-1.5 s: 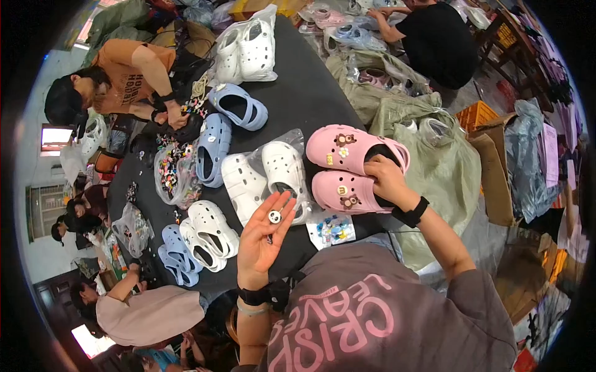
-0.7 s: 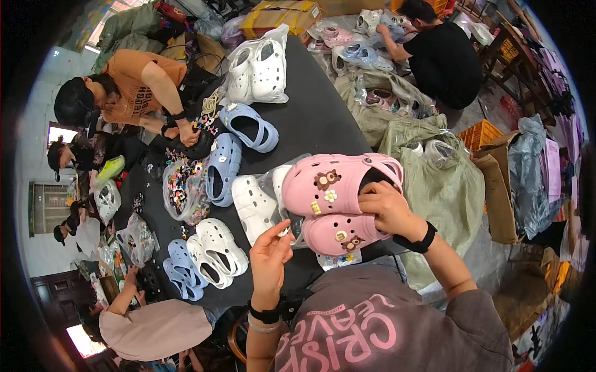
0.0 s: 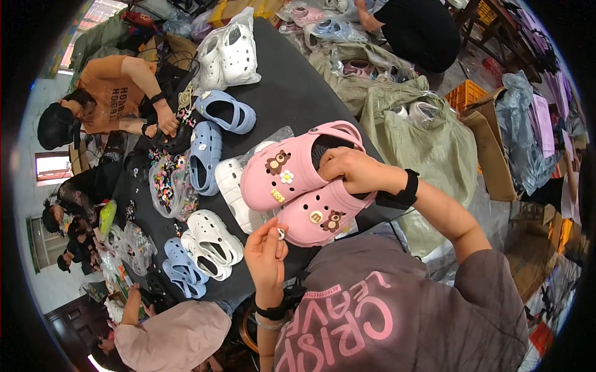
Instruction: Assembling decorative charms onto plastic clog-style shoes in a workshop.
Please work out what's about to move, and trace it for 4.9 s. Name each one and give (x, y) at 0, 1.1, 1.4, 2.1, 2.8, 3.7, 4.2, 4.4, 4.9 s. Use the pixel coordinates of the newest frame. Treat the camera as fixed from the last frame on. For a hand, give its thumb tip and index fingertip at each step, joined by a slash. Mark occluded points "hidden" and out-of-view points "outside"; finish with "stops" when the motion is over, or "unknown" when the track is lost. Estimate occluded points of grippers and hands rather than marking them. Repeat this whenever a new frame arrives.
pair of pink clogs: (305, 184) (316, 184) (319, 176) (343, 152) stops
panda charm: (280, 232) (290, 228) (308, 214) (334, 172) (343, 168) stops
left hand: (272, 230)/(273, 218) (295, 235)/(282, 220) (307, 222)/(299, 203) (335, 181)/(332, 170) (343, 178)/(340, 164) (340, 172)/(336, 160) (333, 190)/(334, 171) (341, 190)/(344, 170) (280, 216)/(282, 206)
right hand: (339, 181)/(323, 182) (347, 182)/(333, 180) (348, 172)/(335, 171) (354, 151)/(339, 143) (352, 170)/(363, 174) (346, 170)/(367, 171) (371, 172)/(369, 163) (366, 170)/(365, 161) (371, 157)/(365, 153)

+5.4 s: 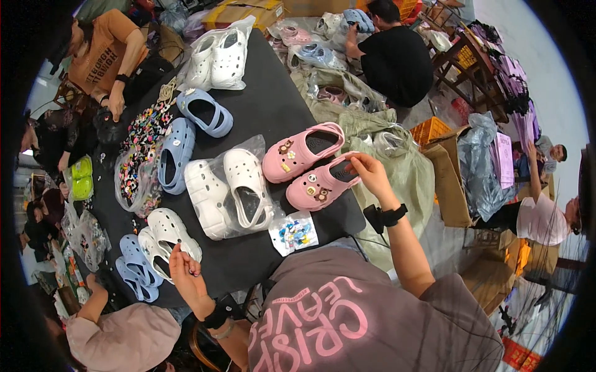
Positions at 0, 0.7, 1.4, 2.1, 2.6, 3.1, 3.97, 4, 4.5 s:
pair of pink clogs: (313, 167) (313, 166) (310, 165) (301, 141) (258, 124) (243, 146) (296, 157) (297, 156) (301, 155)
panda charm: (312, 178) (312, 178) (312, 178) (298, 149) (281, 146) (262, 166) (303, 174) (303, 173) (306, 167)
pink butterfly charm: hidden hidden hidden hidden hidden (184, 285) (217, 270) (218, 271) (226, 251)
left hand: (176, 253)/(179, 243) (164, 257)/(164, 251) (161, 258)/(163, 256) (157, 277)/(159, 274) (154, 283)/(155, 279) (175, 286)/(176, 281) (209, 276)/(205, 274) (212, 277)/(211, 277) (217, 259)/(217, 258)
right hand: (353, 159)/(346, 158) (321, 174)/(324, 144) (339, 147)/(328, 142) (315, 139)/(309, 133) (264, 114)/(255, 117) (263, 127)/(251, 130) (321, 143)/(309, 143) (321, 143)/(309, 143) (318, 146)/(310, 146)

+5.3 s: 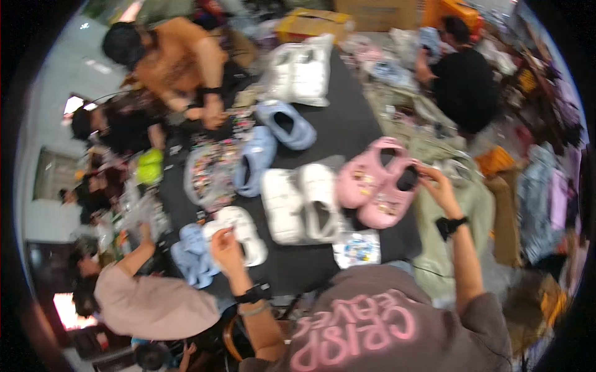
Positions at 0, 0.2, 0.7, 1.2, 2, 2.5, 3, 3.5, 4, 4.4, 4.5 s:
pair of pink clogs: (379, 184) (386, 186) (388, 188) (390, 192) (301, 205) (297, 204) (250, 226) (180, 234) (161, 210) (173, 200) (176, 201)
left hand: (233, 234)/(229, 231) (227, 215)/(221, 214) (210, 190)/(203, 189) (268, 222)/(263, 213) (327, 238)/(306, 219) (324, 212)/(301, 202) (247, 253)/(243, 249) (185, 251)/(184, 248) (161, 219)/(160, 217) (172, 204)/(171, 200) (174, 204)/(173, 200)
right hand: (422, 181)/(420, 170) (415, 183)/(412, 170) (407, 184)/(402, 180) (409, 197)/(408, 190) (308, 221)/(307, 215) (338, 240)/(324, 225) (375, 233)/(367, 221) (347, 242)/(341, 232) (339, 242)/(337, 232) (354, 236)/(355, 228) (349, 236)/(348, 227)

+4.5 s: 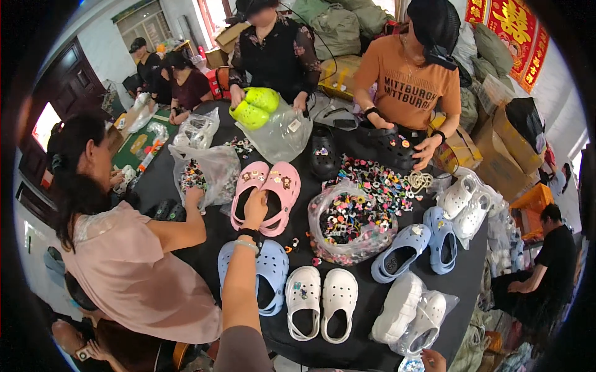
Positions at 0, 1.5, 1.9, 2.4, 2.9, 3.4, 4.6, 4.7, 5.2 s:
pair of white clogs: (321, 303) (321, 303) (321, 303) (321, 303) (321, 303) (321, 303) (316, 300) (320, 300) (339, 310)

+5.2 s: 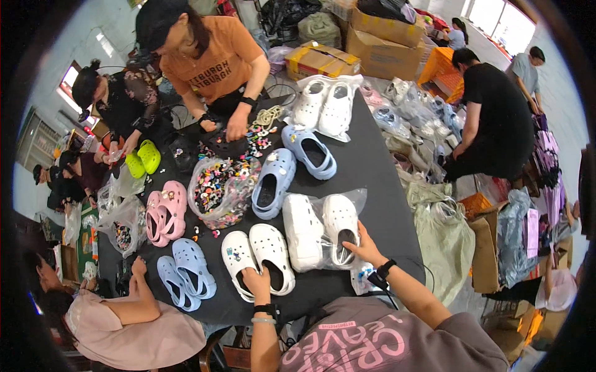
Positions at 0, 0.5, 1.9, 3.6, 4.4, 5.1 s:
pair of white clogs: (258, 260) (258, 259) (266, 265) stops
white platform clogs in plastic bag: (323, 230) (347, 215) (347, 211) (347, 206) stops
clear plastic charm bag: (222, 190) (222, 190) (222, 190) (225, 190) (203, 199) (218, 202)
left hand: (263, 266)/(254, 270) (259, 264)/(251, 268) (275, 273)/(263, 274) (210, 232)/(211, 230) (205, 236)/(211, 232) (212, 249)/(218, 242)
right hand: (344, 244)/(358, 220) (373, 220)/(373, 193) (331, 258)/(329, 248) (227, 222)/(222, 219) (168, 232)/(163, 221) (210, 236)/(205, 229)

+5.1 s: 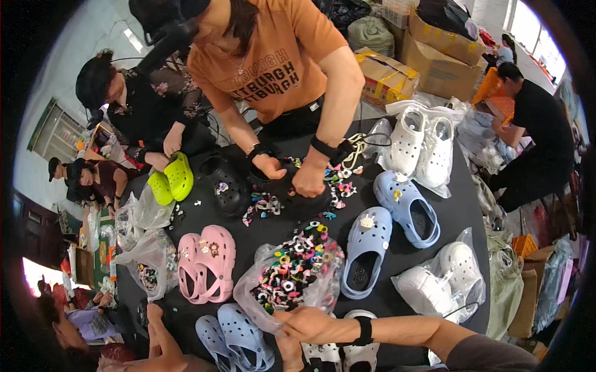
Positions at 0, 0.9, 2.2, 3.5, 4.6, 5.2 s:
clear plastic charm bag: (290, 278) (293, 286) (292, 288) (282, 269) (317, 236) (358, 214)
left hand: (274, 323)/(279, 312) (294, 335)/(294, 332) (296, 329)/(287, 322) (251, 308)/(249, 305) (291, 306)/(256, 288) (277, 307)/(253, 296)
right hand: (284, 330)/(277, 320) (331, 325)/(318, 320) (317, 303)/(300, 297) (304, 229)/(298, 231) (337, 216)/(329, 212) (396, 208)/(387, 198)

